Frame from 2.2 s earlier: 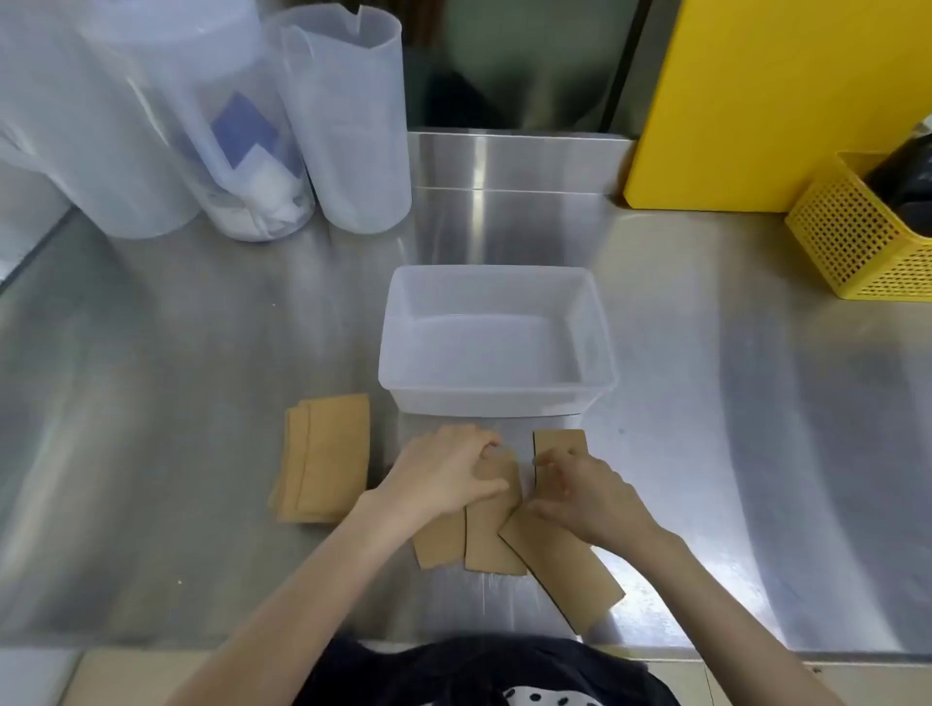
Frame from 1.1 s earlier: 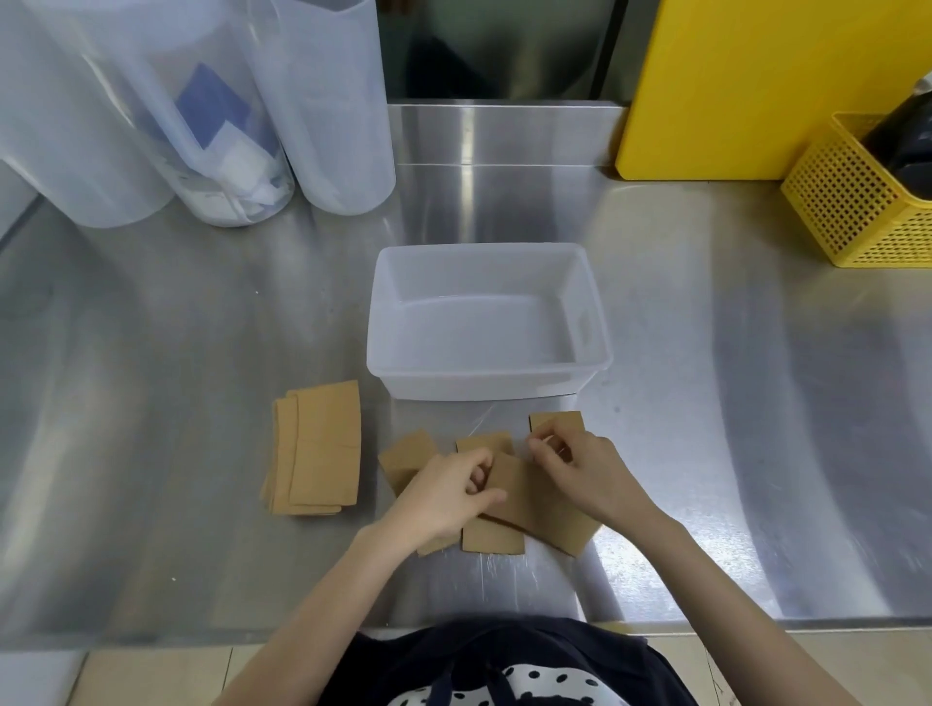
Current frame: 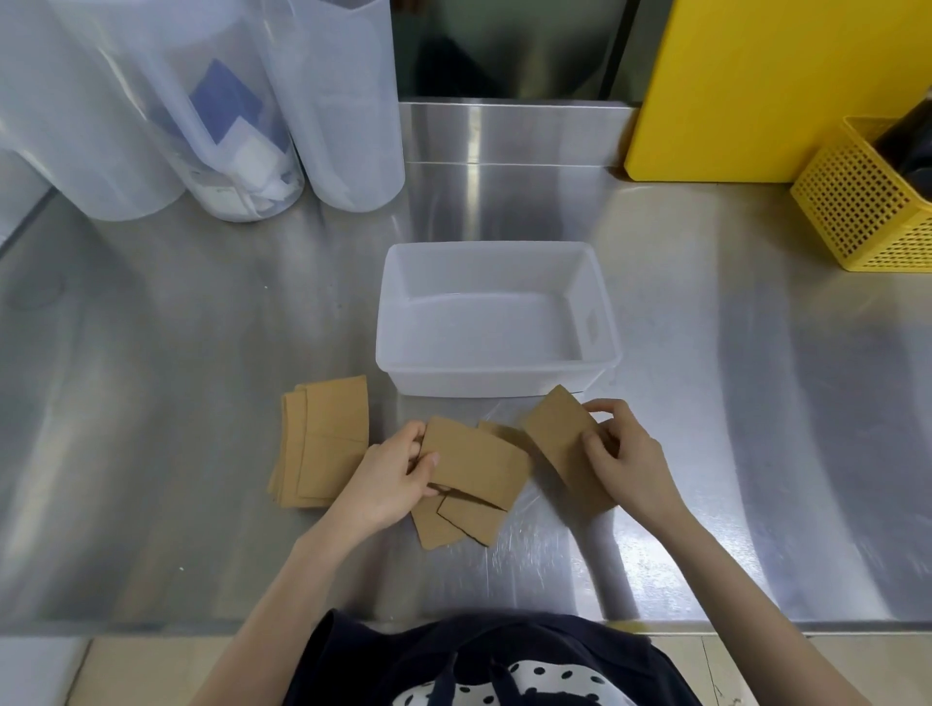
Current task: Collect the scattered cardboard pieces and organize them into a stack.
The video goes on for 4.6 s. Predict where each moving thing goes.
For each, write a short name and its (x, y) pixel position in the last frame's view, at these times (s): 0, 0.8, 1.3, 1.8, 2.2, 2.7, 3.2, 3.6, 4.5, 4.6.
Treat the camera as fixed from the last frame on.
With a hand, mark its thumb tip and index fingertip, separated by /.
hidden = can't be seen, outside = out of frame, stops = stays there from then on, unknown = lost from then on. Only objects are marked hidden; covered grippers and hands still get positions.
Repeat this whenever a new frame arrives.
brown cardboard piece: (571, 448) (476, 444) (429, 427) (433, 428) (453, 430) hidden hidden hidden hidden hidden
brown cardboard piece: (485, 499) (485, 499) (482, 486) (496, 479) (556, 444) (478, 443) (420, 427) (347, 431) (363, 440) (381, 442)
brown cardboard piece: (434, 511) (434, 511) (434, 511) (434, 511) (434, 511) (434, 511) (434, 511) (424, 496) (477, 442) (454, 439)
left hand: (438, 448)/(443, 440) (440, 438)/(436, 419) (384, 425)/(378, 404) (386, 424)/(381, 403) (411, 423)/(413, 410) (436, 422)/(436, 406) (377, 413)/(372, 396) (292, 416)/(287, 411) (315, 419)/(314, 416) (332, 420)/(336, 415)
right hand: (590, 430)/(576, 408) (502, 415)/(497, 398) (483, 468)/(511, 423) (517, 447)/(519, 418) (542, 393)/(540, 376) (463, 401)/(458, 379) (481, 389)/(468, 381) (416, 488)/(456, 443) (510, 415)/(508, 396) (490, 411)/(489, 389)

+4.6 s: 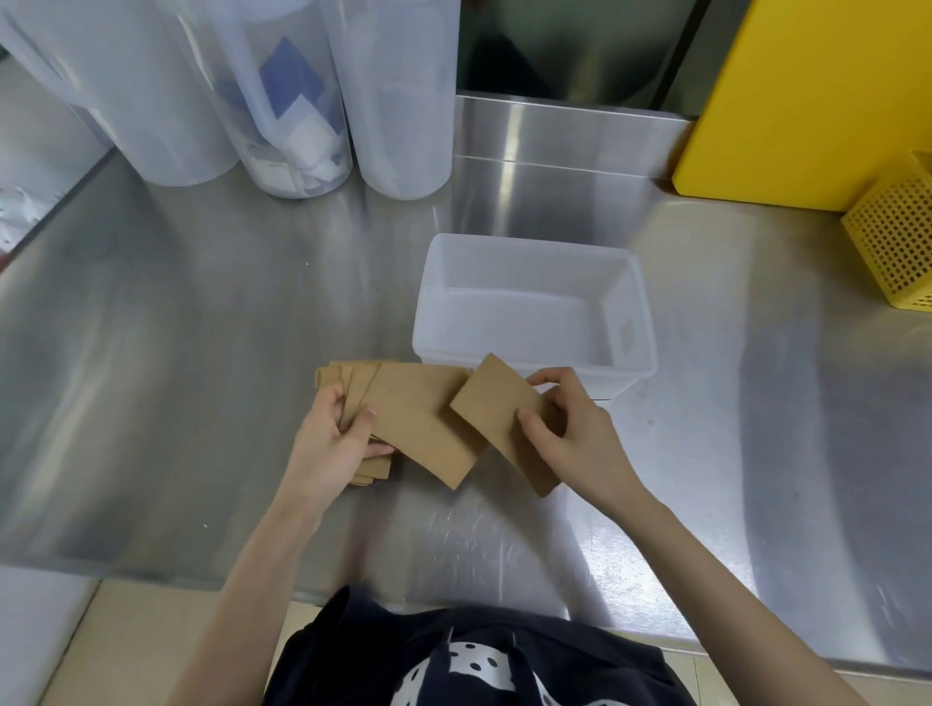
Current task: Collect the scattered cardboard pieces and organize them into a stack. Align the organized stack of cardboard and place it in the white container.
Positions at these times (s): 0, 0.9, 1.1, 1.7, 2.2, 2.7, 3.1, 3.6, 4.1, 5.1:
brown cardboard piece: (511, 422) (499, 424) (519, 426) (532, 471) (531, 459) (481, 399) (379, 390) (346, 397) (349, 403) (435, 438)
stack of brown cardboard pieces: (358, 451) (358, 451) (358, 451) (358, 451) (358, 451) (358, 451) (358, 451) (358, 451) (339, 425) (430, 423)
left hand: (367, 398)/(372, 394) (449, 410)/(444, 390) (470, 422)/(467, 394) (494, 478)/(489, 434) (488, 459)/(487, 436) (439, 405)/(435, 389) (360, 367)/(367, 335) (355, 402)/(314, 361) (356, 400)/(324, 370) (444, 455)/(414, 386)
right hand: (523, 406)/(524, 385) (510, 424)/(534, 373) (544, 429)/(559, 383) (550, 485)/(553, 426) (561, 470)/(555, 452) (507, 401)/(500, 378) (392, 380)/(396, 363) (363, 389)/(388, 383) (356, 400)/(390, 403) (443, 443)/(462, 389)

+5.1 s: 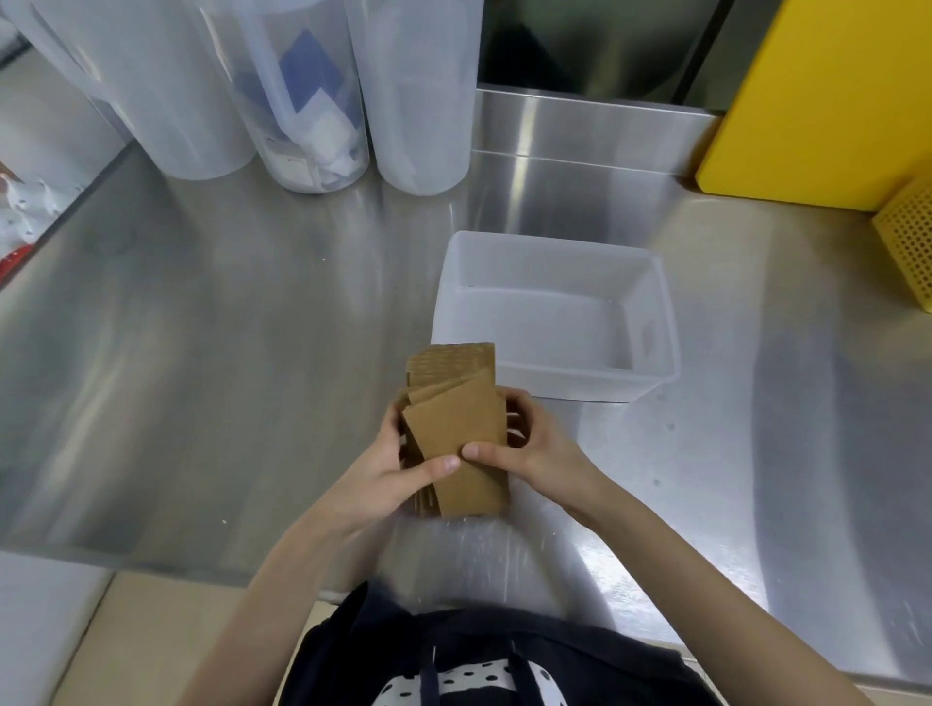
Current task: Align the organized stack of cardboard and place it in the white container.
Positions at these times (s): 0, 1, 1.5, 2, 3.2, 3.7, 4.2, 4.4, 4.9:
stack of brown cardboard pieces: (456, 429) (521, 429) (519, 443) (523, 452) (517, 458) (518, 451) (519, 450) (518, 448) (527, 435)
left hand: (464, 458)/(434, 388) (521, 475)/(483, 373) (521, 484)/(501, 379) (497, 489)/(470, 410) (484, 497)/(457, 394) (485, 478)/(460, 403) (484, 479)/(465, 403) (483, 481)/(463, 404) (495, 464)/(484, 395)
right hand: (463, 446)/(482, 391) (502, 483)/(519, 401) (502, 497)/(526, 411) (538, 490)/(541, 382) (536, 498)/(572, 405) (547, 487)/(558, 420) (549, 488)/(559, 419) (547, 485)/(559, 416) (553, 462)/(564, 403)

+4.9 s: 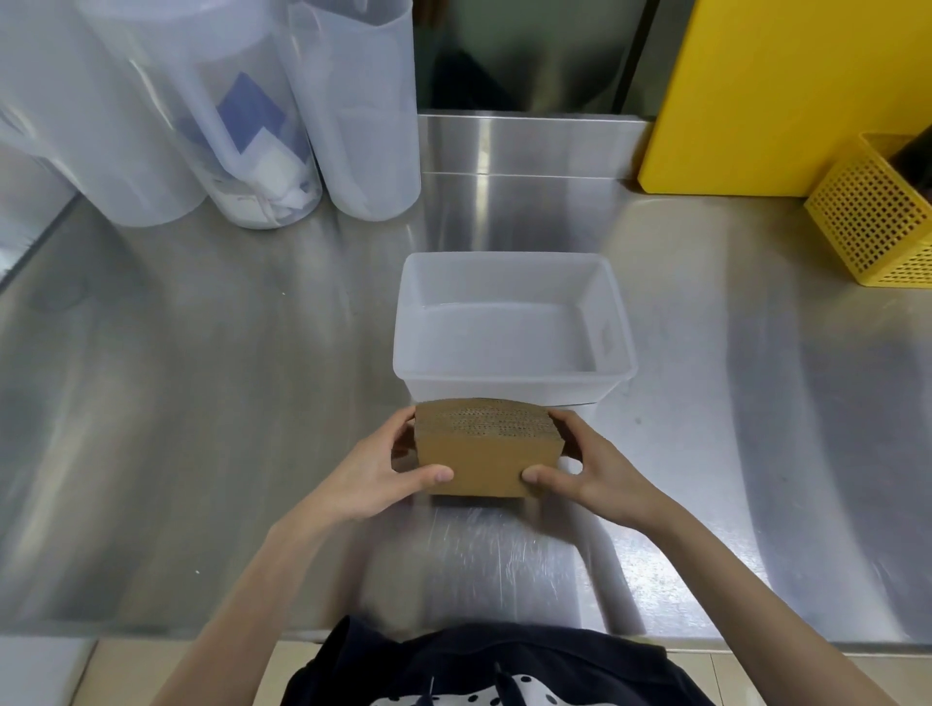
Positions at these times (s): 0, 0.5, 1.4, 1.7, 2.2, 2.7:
stack of brown cardboard pieces: (488, 447) (487, 384) (474, 304) (460, 319) (451, 328) (442, 327)
left hand: (462, 479)/(447, 412) (440, 399)/(437, 338) (459, 267)/(456, 248) (458, 281)/(455, 270) (453, 290)/(450, 291) (443, 289)/(437, 298)
right hand: (521, 470)/(527, 410) (522, 401)/(533, 339) (481, 327)/(497, 319) (456, 342)/(473, 347) (441, 346)/(455, 375) (437, 343)/(455, 360)

